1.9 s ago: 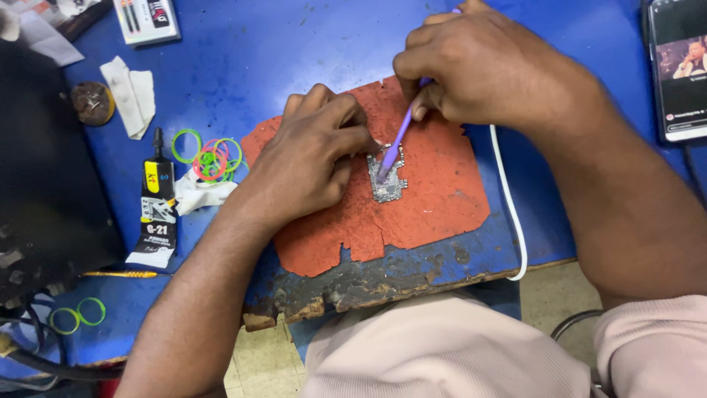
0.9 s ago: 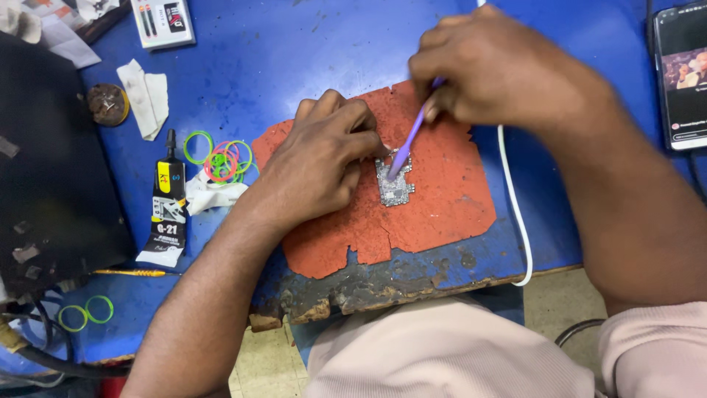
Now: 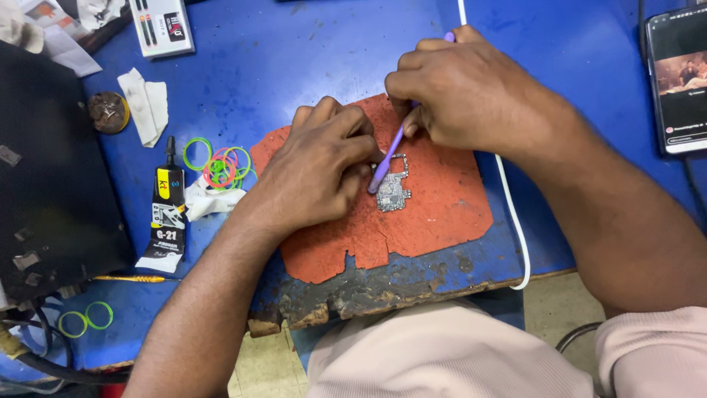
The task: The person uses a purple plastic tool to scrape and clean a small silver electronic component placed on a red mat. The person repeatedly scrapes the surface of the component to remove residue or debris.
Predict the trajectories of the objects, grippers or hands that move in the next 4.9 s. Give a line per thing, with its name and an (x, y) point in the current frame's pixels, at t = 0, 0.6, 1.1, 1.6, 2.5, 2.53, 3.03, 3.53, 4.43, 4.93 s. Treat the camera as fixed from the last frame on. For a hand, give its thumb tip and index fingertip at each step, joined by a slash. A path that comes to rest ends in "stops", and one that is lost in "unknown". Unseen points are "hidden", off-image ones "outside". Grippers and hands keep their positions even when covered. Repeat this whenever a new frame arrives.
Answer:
purple plastic brush: (400, 133) (422, 119) (412, 121) (417, 117) (438, 93) (438, 93) (436, 97) (427, 109) (410, 129) (417, 128)
small silver circuit board: (391, 184) (391, 183) (389, 182) (389, 182) (389, 183) (389, 183) (402, 165) (388, 179) stops
left hand: (359, 174)/(374, 164) (379, 206)/(375, 158) (383, 208)/(381, 140) (382, 206)/(386, 128) (382, 221)/(375, 151) (384, 224)/(378, 150) (390, 182)/(389, 159) (355, 135)/(368, 125) (364, 151)/(382, 132) (364, 152)/(382, 132)
right hand: (419, 123)/(417, 109) (429, 111)/(441, 91) (418, 112)/(431, 92) (429, 103)/(440, 87) (448, 85)/(461, 58) stops

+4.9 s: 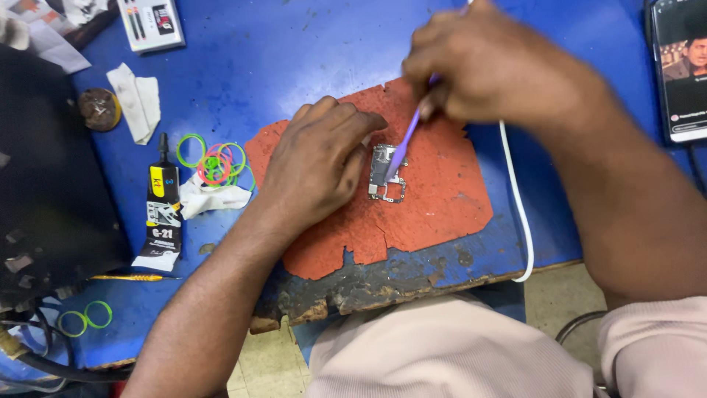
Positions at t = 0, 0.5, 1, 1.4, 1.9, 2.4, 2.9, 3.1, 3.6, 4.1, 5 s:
purple plastic brush: (415, 121) (404, 126) (400, 126) (397, 114) (393, 137) (407, 109) (406, 124) (403, 134) (410, 121) (390, 160) (401, 150)
left hand: (362, 147)/(380, 126) (359, 146)/(377, 124) (351, 134)/(370, 112) (341, 123)/(353, 103) (348, 125)/(357, 101) (345, 131)/(360, 109) (348, 130)/(363, 111) (348, 128)/(362, 110) (349, 128)/(362, 110) (347, 131)/(364, 113) (368, 171)/(378, 146)
right hand: (428, 117)/(425, 100) (415, 116)/(421, 96) (408, 121)/(405, 106) (405, 104)/(407, 96) (410, 117)/(406, 107) (420, 97)/(422, 87) (425, 110)/(417, 104) (421, 114)/(414, 104) (426, 112)/(421, 100) (412, 136)/(395, 126) (426, 129)/(416, 117)

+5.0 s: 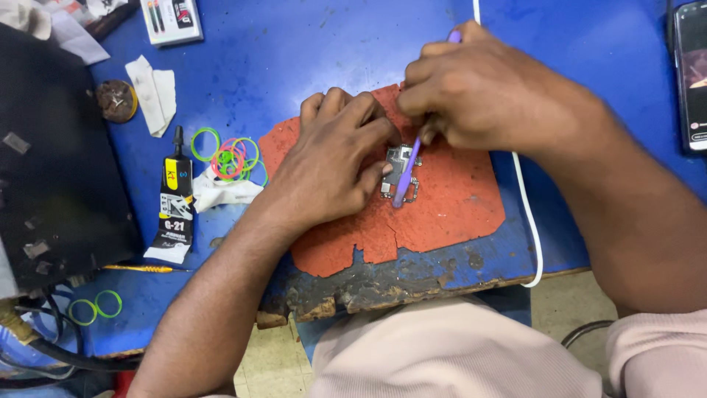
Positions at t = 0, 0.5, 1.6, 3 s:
purple plastic brush: (415, 149) (438, 101) (420, 112) (416, 116)
left hand: (382, 169)/(394, 144) (382, 169)/(391, 143) (391, 189)/(393, 129) (392, 191)/(385, 135)
right hand: (442, 129)/(433, 116) (449, 100)/(444, 77) (433, 105)/(433, 89) (433, 104)/(434, 91)

